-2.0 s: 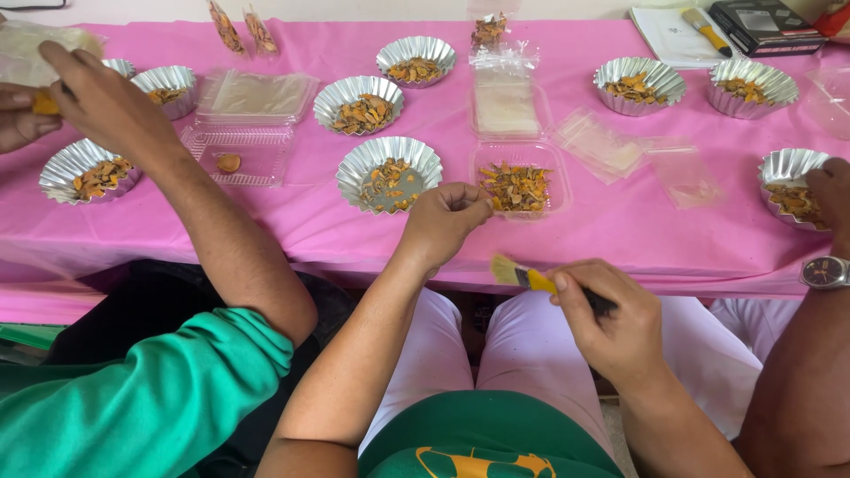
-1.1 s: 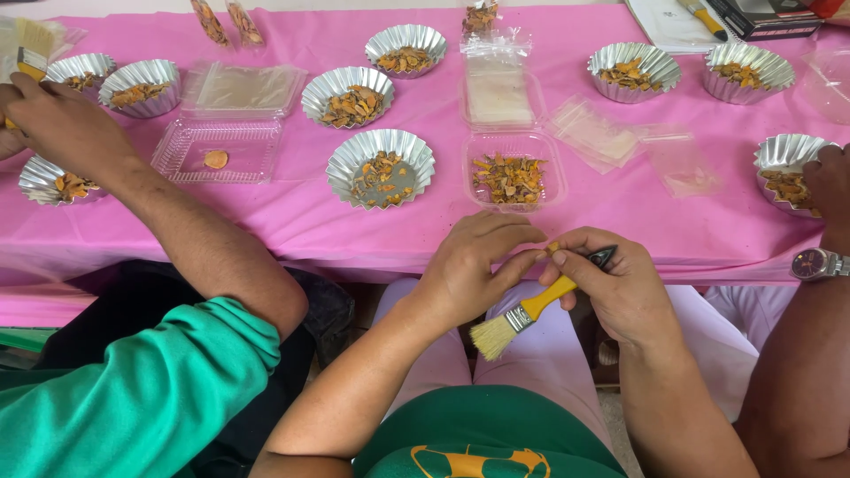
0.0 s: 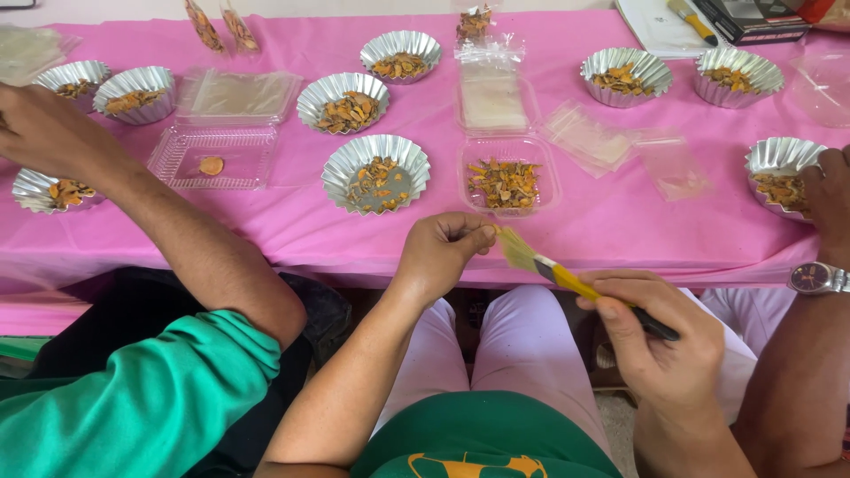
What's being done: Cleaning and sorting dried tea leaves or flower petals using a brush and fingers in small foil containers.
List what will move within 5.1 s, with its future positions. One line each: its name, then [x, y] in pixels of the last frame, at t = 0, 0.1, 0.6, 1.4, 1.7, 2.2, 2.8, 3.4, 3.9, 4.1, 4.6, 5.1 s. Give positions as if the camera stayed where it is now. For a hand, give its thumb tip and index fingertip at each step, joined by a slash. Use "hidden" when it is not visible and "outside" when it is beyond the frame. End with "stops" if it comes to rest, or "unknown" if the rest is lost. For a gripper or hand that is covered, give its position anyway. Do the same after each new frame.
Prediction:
yellow paintbrush with black tip: [579, 287] [590, 282] [579, 289] [607, 295] [600, 294] [600, 289] [561, 255] [572, 265] [586, 264] [569, 276] [532, 277] [544, 274]
small dried orange piece: hidden hidden hidden hidden hidden hidden [488, 211] [499, 211] [503, 210] [507, 215] [539, 263] [543, 260]
left hand: [492, 233]/[496, 235] [491, 231]/[494, 235] [495, 228]/[497, 226] [379, 167]/[386, 168] [376, 178]/[379, 175] [381, 161]/[389, 164] [483, 218]/[485, 213] [492, 216]/[492, 211] [489, 220]/[499, 219] [500, 218]/[503, 212] [529, 253]/[539, 254] [535, 258]/[539, 244]
right hand: [604, 294]/[593, 286] [616, 295]/[608, 283] [599, 287]/[585, 282] [632, 279]/[619, 280] [622, 280]/[611, 282] [623, 279]/[612, 280] [576, 264]/[573, 262] [595, 266]/[586, 269] [620, 268]/[605, 267] [585, 264]/[575, 273] [544, 262]/[535, 257] [547, 257]/[550, 254]

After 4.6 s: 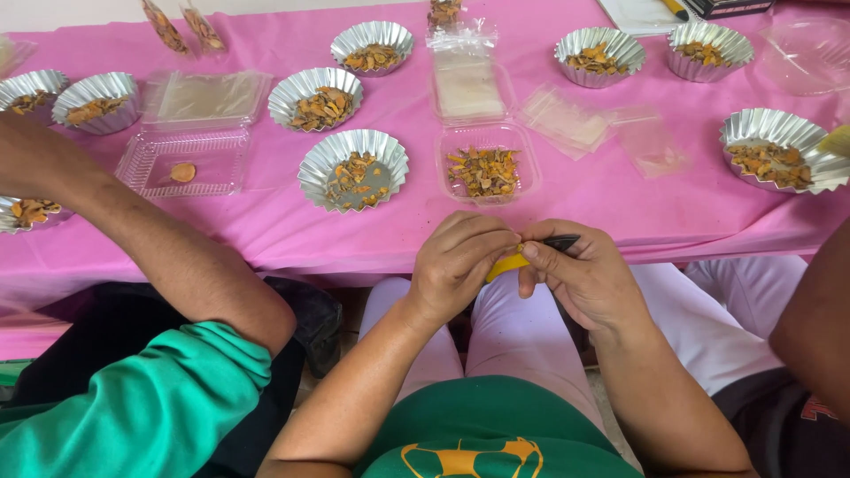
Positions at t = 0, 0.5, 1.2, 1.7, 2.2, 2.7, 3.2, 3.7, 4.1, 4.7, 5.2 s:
yellow paintbrush with black tip: [514, 262] [525, 257] [547, 253] [584, 273] [567, 274] [613, 277] [587, 279] [594, 280] [587, 279] stops
small dried orange piece: [519, 247] [523, 244] [499, 235] [482, 223] [486, 233] [471, 155] hidden hidden hidden hidden hidden
left hand: [508, 238]/[518, 238] [514, 242]/[517, 228] [497, 240]/[496, 230] [475, 230]/[481, 223] [484, 240]/[495, 232] [473, 154]/[457, 169] [352, 170]/[353, 171] [346, 169]/[354, 164] [355, 169]/[363, 169] [376, 158]/[379, 152] [368, 149]/[368, 145]
right hand: [524, 245]/[516, 240] [528, 240]/[530, 236] [559, 244]/[552, 240] [621, 292]/[607, 284] [596, 283]/[582, 280] [643, 272]/[632, 274] [614, 271]/[601, 274] [618, 270]/[608, 275] [609, 268]/[598, 271] stops

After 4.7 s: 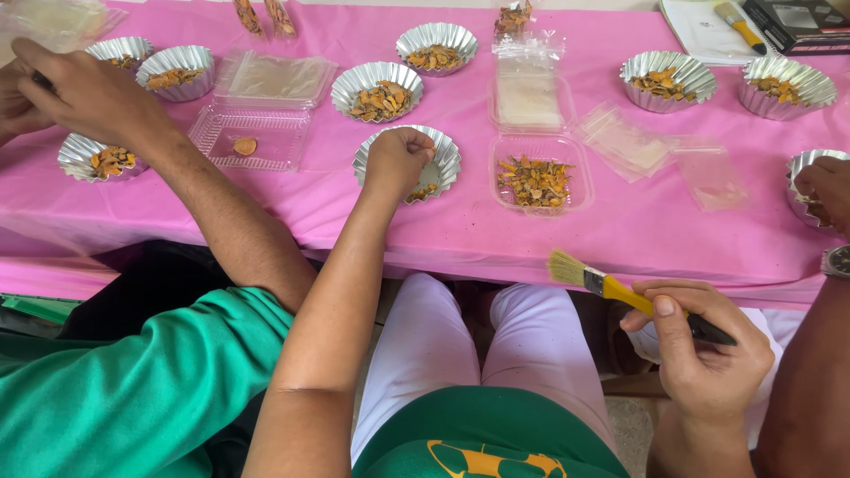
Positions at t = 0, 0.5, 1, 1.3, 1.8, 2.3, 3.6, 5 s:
yellow paintbrush with black tip: [634, 300] [633, 299] [602, 249] [595, 279] [597, 262] [584, 280] [568, 300] [602, 285]
small dried orange piece: hidden [422, 157] [504, 205] [505, 207] [515, 220] [514, 226] [568, 266] [518, 243]
left hand: [428, 154]/[432, 149] [423, 144]/[423, 140] [500, 208]/[505, 191] [500, 212]/[501, 182] [510, 226]/[505, 184] [512, 233]/[509, 188] [563, 270]/[568, 246] [513, 244]/[515, 253]
right hand: [661, 292]/[648, 299] [661, 290]/[648, 298] [624, 276]/[620, 260] [602, 284]/[599, 281] [616, 282]/[611, 275] [595, 287]/[591, 286] [573, 271]/[563, 266] [620, 316]/[611, 294]

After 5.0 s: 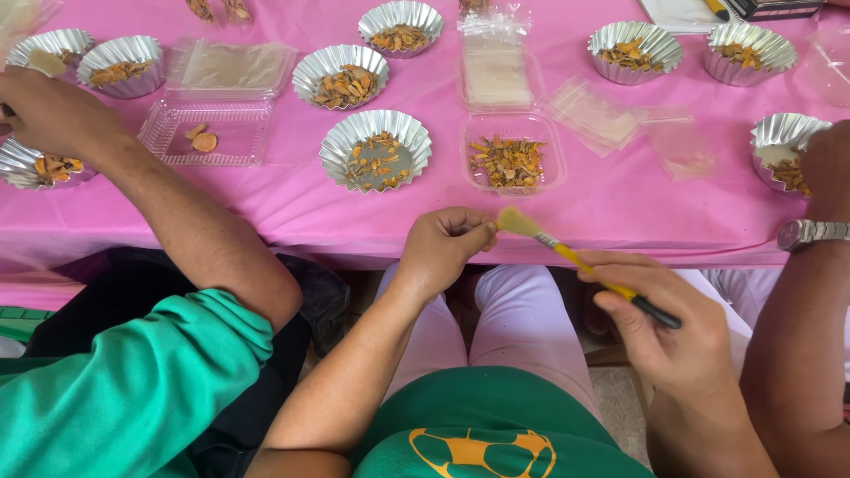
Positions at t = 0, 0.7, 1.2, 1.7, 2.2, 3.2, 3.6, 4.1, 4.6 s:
yellow paintbrush with black tip: [582, 264] [618, 274] [617, 278] [613, 279] [609, 271] [564, 269] [571, 263] [531, 281] [536, 283]
small dried orange piece: hidden hidden hidden hidden [439, 169] [483, 221] [486, 224] [505, 237] [529, 253]
left hand: [492, 228]/[494, 237] [497, 155]/[494, 163] [379, 152]/[383, 154] [366, 161]/[378, 160] [435, 172]/[440, 166] [482, 229]/[483, 208] [484, 234]/[486, 214] [494, 238]/[510, 229] [518, 255]/[524, 243]
right hand: [601, 295]/[591, 273] [639, 283]/[629, 274] [638, 283]/[630, 276] [633, 286]/[629, 279] [644, 282]/[636, 270] [567, 264]/[565, 262] [584, 263]/[579, 259] [536, 258]/[533, 245] [539, 252]/[535, 247]

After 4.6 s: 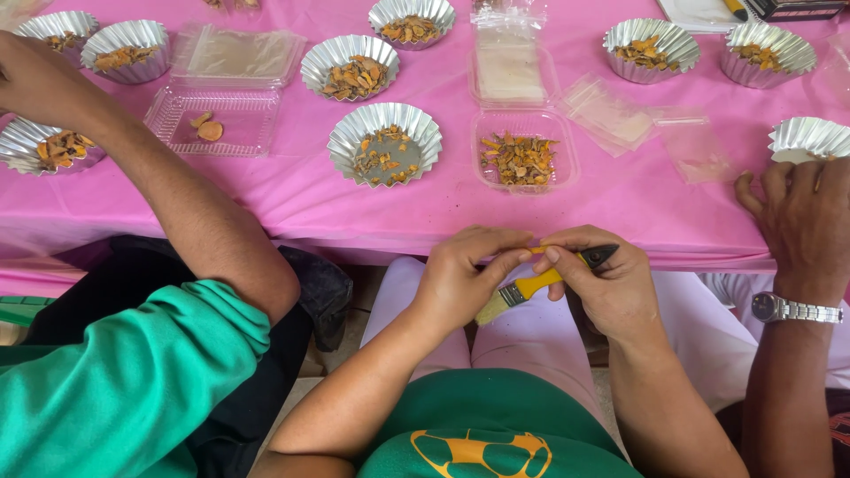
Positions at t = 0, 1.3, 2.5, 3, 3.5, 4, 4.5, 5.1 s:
yellow paintbrush with black tip: [542, 280] [612, 281] [640, 295] [639, 297] [633, 297] [620, 297] [587, 254] [594, 279]
small dried orange piece: [537, 250] [508, 230] hidden hidden hidden hidden hidden hidden
small dried orange piece: hidden hidden hidden hidden hidden [467, 184] [488, 216] [495, 224]
left hand: [526, 251]/[531, 238] [499, 234]/[502, 239] [408, 131]/[417, 120] [377, 138]/[385, 135] [374, 130]/[389, 134] [465, 187]/[460, 183] [485, 225]/[485, 209] [491, 229]/[494, 218]
right hand: [546, 248]/[542, 243] [648, 306]/[638, 286] [675, 283]/[661, 291] [671, 287]/[659, 293] [667, 287]/[654, 291] [652, 283]/[633, 288] [625, 275]/[611, 260] [626, 273]/[606, 275]

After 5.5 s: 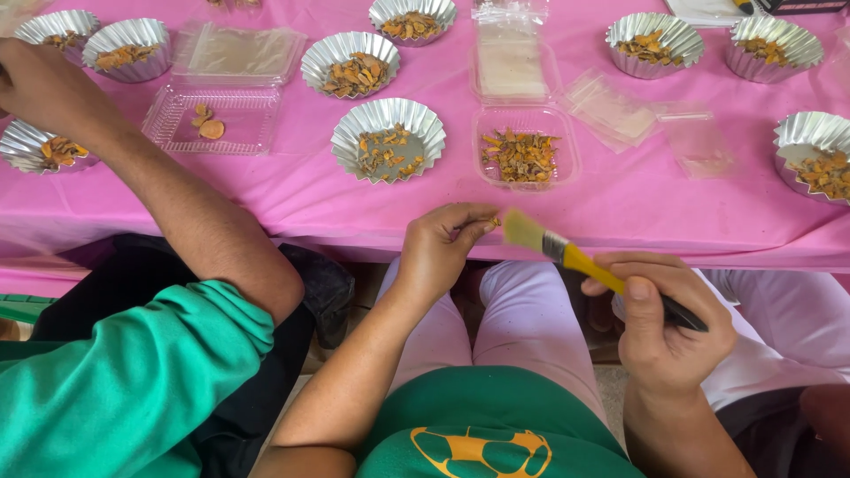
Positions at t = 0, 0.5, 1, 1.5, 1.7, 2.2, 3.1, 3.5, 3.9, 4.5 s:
yellow paintbrush with black tip: [598, 272] [559, 290] [541, 282] [541, 278] [585, 283] [622, 305] [611, 292] [630, 295] stops
small dried orange piece: [497, 220] [514, 236] [545, 252] [536, 256] [521, 246] [512, 239] [511, 221] [512, 143] hidden hidden
left hand: [487, 224]/[496, 210] [507, 234]/[518, 195] [533, 262]/[537, 224] [537, 263]/[537, 252] [514, 249]/[519, 247] [504, 242]/[506, 240] [504, 224]/[509, 223] [504, 148]/[499, 157] [376, 139]/[384, 133] [396, 124]/[401, 133]
right hand: [637, 276]/[614, 269] [563, 264]/[555, 260] [547, 263]/[548, 244] [540, 266]/[540, 247] [610, 271]/[612, 258] [660, 327]/[655, 301] [633, 293]/[621, 280] [657, 290]/[647, 287] [652, 290]/[639, 289] [652, 284]/[641, 281]

